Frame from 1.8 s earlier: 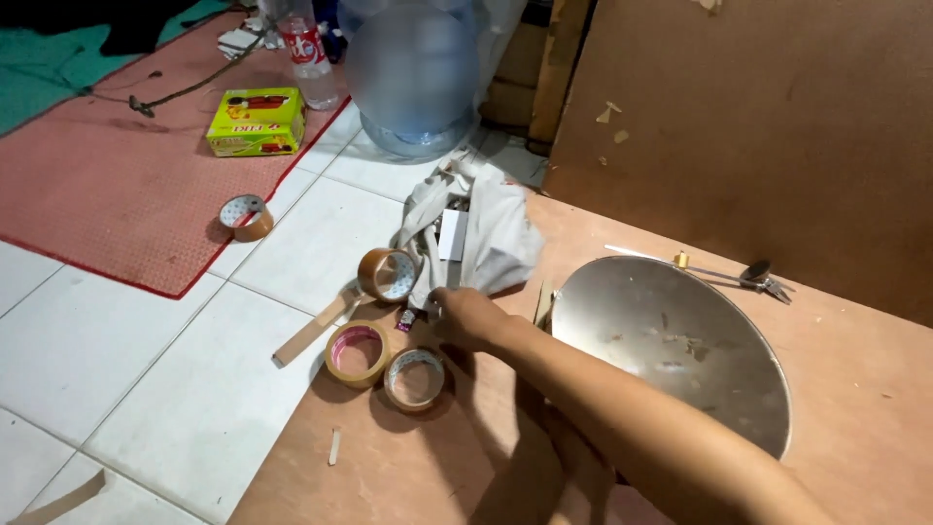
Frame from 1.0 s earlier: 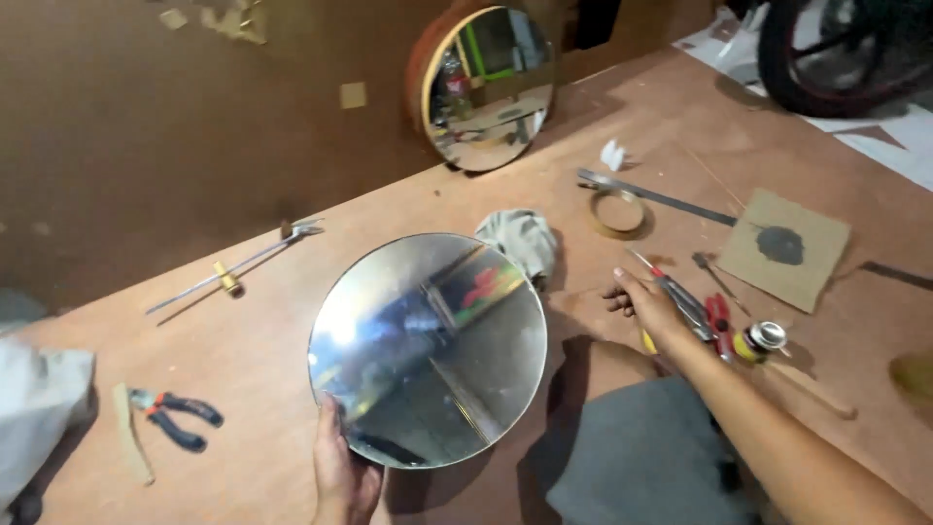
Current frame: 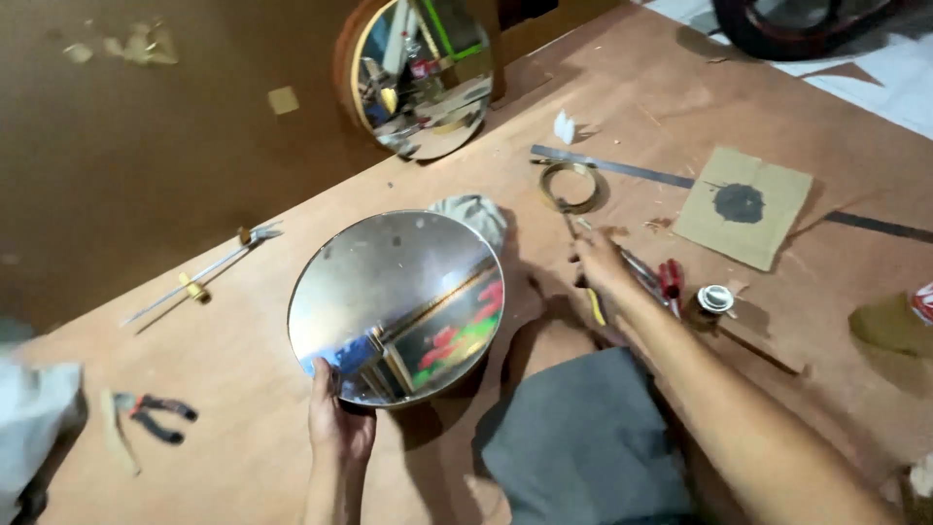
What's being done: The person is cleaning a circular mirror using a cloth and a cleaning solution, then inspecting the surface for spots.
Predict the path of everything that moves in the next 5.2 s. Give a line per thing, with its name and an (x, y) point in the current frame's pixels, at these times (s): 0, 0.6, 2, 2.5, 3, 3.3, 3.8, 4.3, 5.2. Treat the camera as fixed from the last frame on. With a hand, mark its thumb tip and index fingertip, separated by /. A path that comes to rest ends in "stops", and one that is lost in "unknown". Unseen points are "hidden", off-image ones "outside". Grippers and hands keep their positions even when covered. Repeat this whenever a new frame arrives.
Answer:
round mirror with tan edge band: (397, 308) (445, 333) (445, 321) stops
small black-handled brush: (573, 236) (544, 291) outside (865, 270) (383, 357) (447, 323) (532, 318) (391, 375) (204, 446)
plastic bottle of yellow liquid with red label: (907, 316) hidden outside (545, 286) (376, 380) (398, 369) (400, 352) (357, 348) (273, 348)
red bottle cap: hidden hidden outside (588, 218) (433, 327) (464, 316) (546, 338) (525, 373) (525, 373)
left hand: (315, 361)/(346, 341) (370, 365)/(389, 390) outside (571, 291)/(523, 235) (424, 396)/(395, 337) (446, 383)/(420, 326) (441, 364)/(414, 306) (411, 349)/(377, 297) (355, 341)/(327, 287)
right hand: (583, 245)/(571, 245) (531, 316)/(531, 316) outside (564, 231)/(585, 206) (435, 344)/(422, 312) (466, 310)/(470, 306) (539, 353)/(549, 330) (523, 289)/(498, 278) (403, 296)/(399, 290)

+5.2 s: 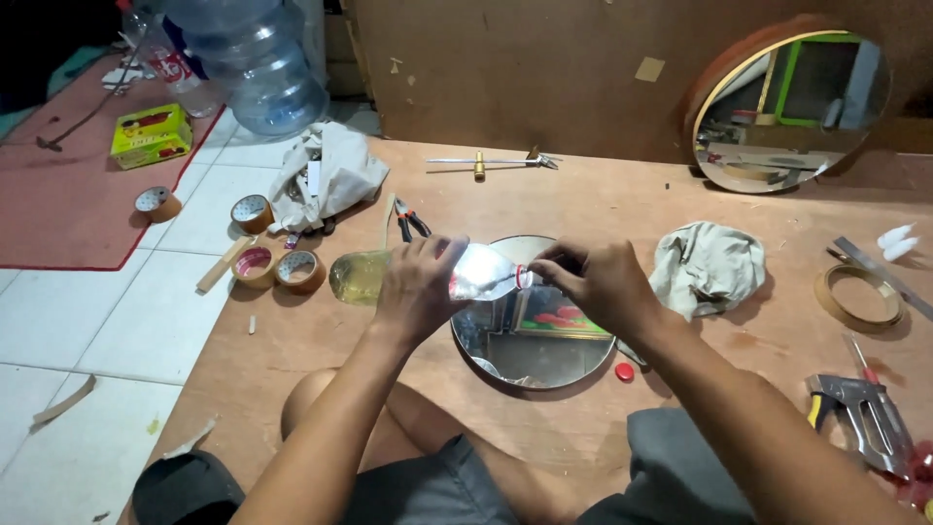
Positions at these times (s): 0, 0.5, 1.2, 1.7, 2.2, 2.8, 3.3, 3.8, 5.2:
round mirror with tan edge band: (534, 314) (534, 314) (534, 314) (534, 314) (534, 314) (538, 325) (546, 276) (554, 273) (553, 281)
small black-handled brush: (522, 274) (492, 243) (486, 202) (470, 206) (526, 220) (640, 273) (630, 283) (638, 203) (614, 208)
plastic bottle of yellow liquid with red label: (423, 276) (402, 270) (413, 255) (407, 255) (387, 260) (399, 267) stops
left hand: (473, 298)/(468, 242) (451, 277)/(427, 228) (457, 259)/(411, 222) (454, 259)/(409, 223) (416, 251)/(364, 239) (466, 319)/(435, 329) (531, 260)/(506, 221) (540, 258)/(533, 230) (544, 253)/(530, 240)
right hand: (540, 267)/(537, 262) (520, 229)/(521, 237) (526, 189)/(528, 204) (516, 197)/(519, 208) (546, 250)/(532, 239) (631, 289)/(624, 291) (621, 290)/(614, 292) (660, 233)/(655, 231) (640, 228)/(632, 220)

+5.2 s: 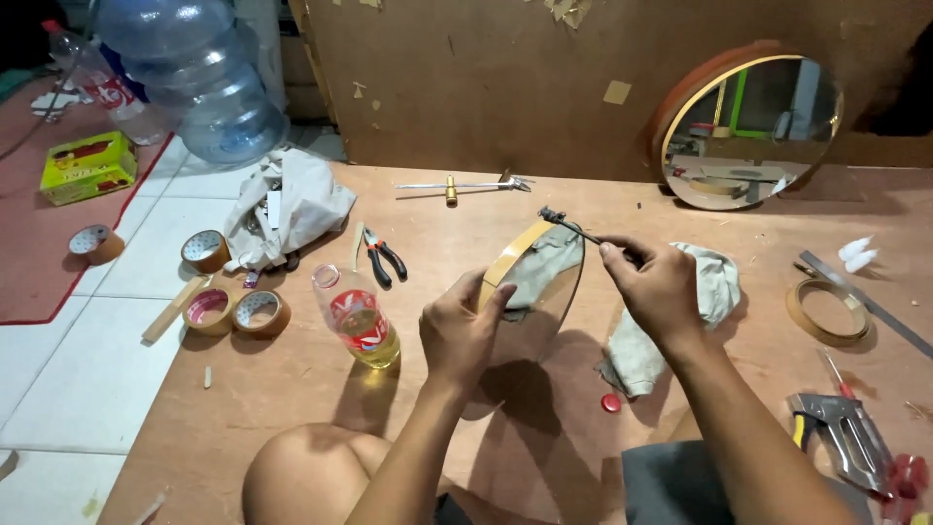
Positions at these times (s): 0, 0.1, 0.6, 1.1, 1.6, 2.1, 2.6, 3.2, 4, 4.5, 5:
round mirror with tan edge band: (525, 309) (536, 297) (529, 289) (525, 285) (524, 279) (527, 280) (524, 293) (517, 294) (522, 285) stops
small black-handled brush: (580, 233) (566, 231) (537, 260) (576, 250) (544, 276) (565, 247) (587, 246) (579, 248) (553, 268) (573, 248) (580, 243)
left hand: (515, 284)/(499, 270) (520, 273)/(508, 256) (500, 290)/(496, 267) (498, 288)/(490, 283) (496, 285)/(488, 283) (489, 294)/(485, 290) (496, 300)/(488, 288) (491, 298)/(484, 293) (497, 284)/(489, 274) (487, 301)/(480, 285) (479, 286)/(473, 276)
right hand: (608, 252)/(599, 244) (600, 251)/(590, 239) (563, 283)/(554, 267) (597, 279)/(592, 267) (565, 304)/(558, 289) (582, 272)/(573, 262) (604, 275)/(601, 264) (598, 274)/(592, 272) (574, 293)/(567, 287) (588, 268)/(582, 261) (595, 267)/(589, 258)

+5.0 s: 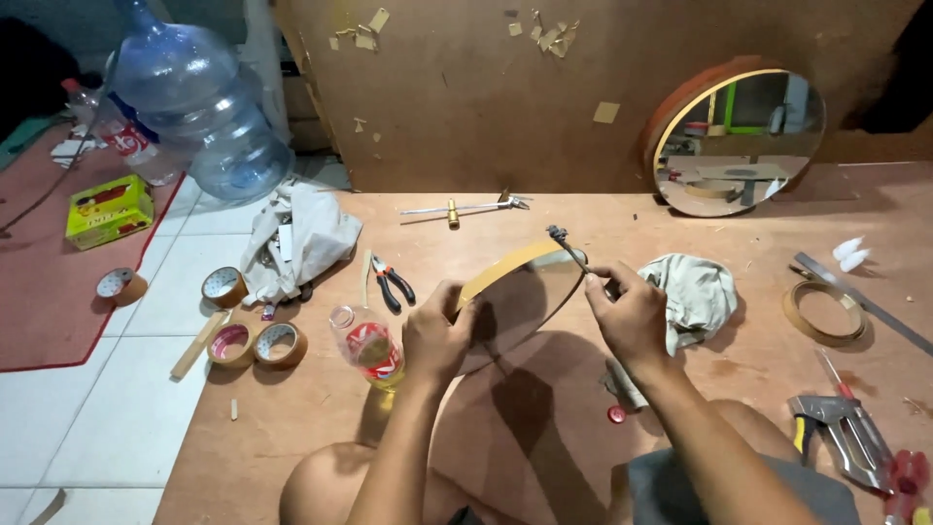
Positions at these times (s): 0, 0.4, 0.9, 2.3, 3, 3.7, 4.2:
small black-handled brush: (577, 258) (577, 262) (511, 315) (531, 280) (582, 262) (593, 256) (535, 294)
left hand: (480, 305)/(474, 295) (475, 317)/(467, 308) (482, 313)/(473, 306) (506, 281)/(497, 276) (494, 324)/(481, 313) (490, 322)/(475, 317) (495, 320)/(473, 312)
right hand: (593, 281)/(587, 272) (591, 286)/(588, 279) (532, 340)/(528, 325) (552, 301)/(546, 287) (591, 284)/(590, 273) (601, 281)/(601, 271) (554, 323)/(547, 306)

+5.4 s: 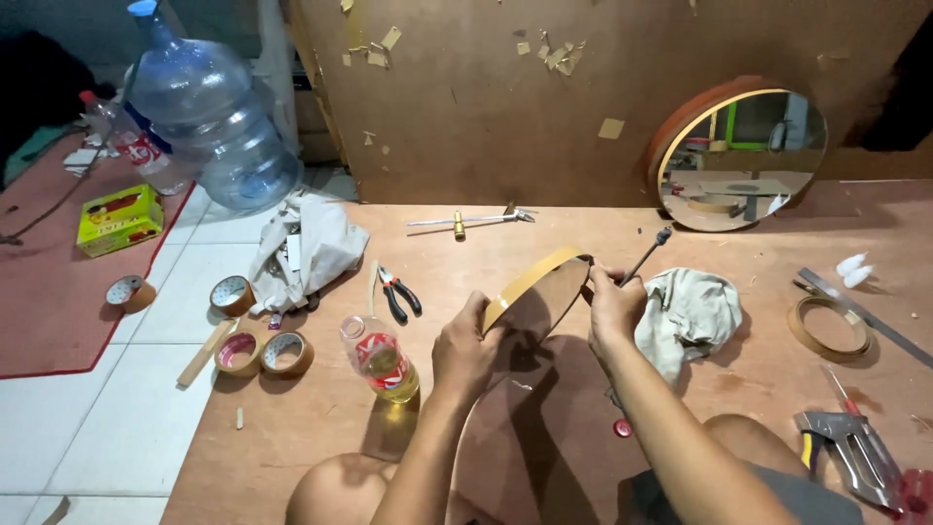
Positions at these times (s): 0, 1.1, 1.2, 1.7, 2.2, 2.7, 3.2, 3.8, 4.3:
round mirror with tan edge band: (535, 309) (532, 311) (531, 312) (524, 315) (525, 321) (530, 314) (521, 313) (518, 316) (517, 319)
small black-handled brush: (643, 260) (612, 264) (544, 300) (569, 278) (572, 288) (544, 315) (572, 281) (559, 276) (558, 268)
right hand: (590, 269)/(603, 275) (627, 283)/(625, 270) (568, 317)/(548, 295) (578, 297)/(572, 286) (585, 311)/(577, 296) (557, 340)/(554, 327) (580, 305)/(575, 297) (574, 295)/(563, 288) (572, 288)/(562, 279)

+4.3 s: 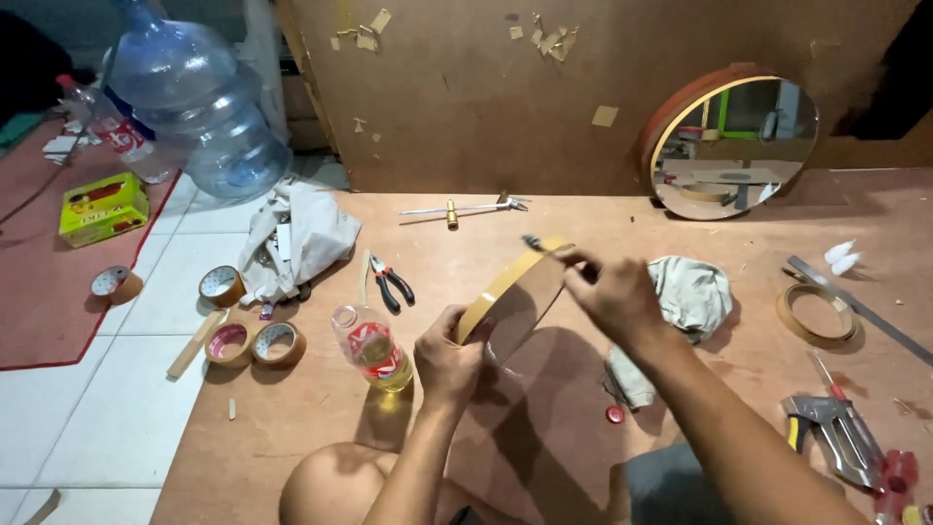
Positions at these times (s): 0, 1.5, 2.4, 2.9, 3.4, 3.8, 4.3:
round mirror with tan edge band: (515, 306) (486, 311) (497, 308) (500, 318) (521, 315) (516, 302) (518, 310)
small black-handled brush: (557, 255) (495, 271) (488, 269) (570, 247) (537, 277) (517, 296) (534, 280)
left hand: (495, 321)/(482, 315) (464, 307)/(450, 308) (472, 305)/(458, 307) (500, 293)/(461, 286) (505, 307)/(499, 291) (487, 317)/(478, 310) (495, 314)/(488, 296)
right hand: (571, 275)/(561, 266) (515, 288)/(501, 278) (503, 284)/(495, 271) (583, 265)/(571, 251) (555, 295)/(541, 281) (540, 317)/(523, 303) (545, 296)/(531, 282)

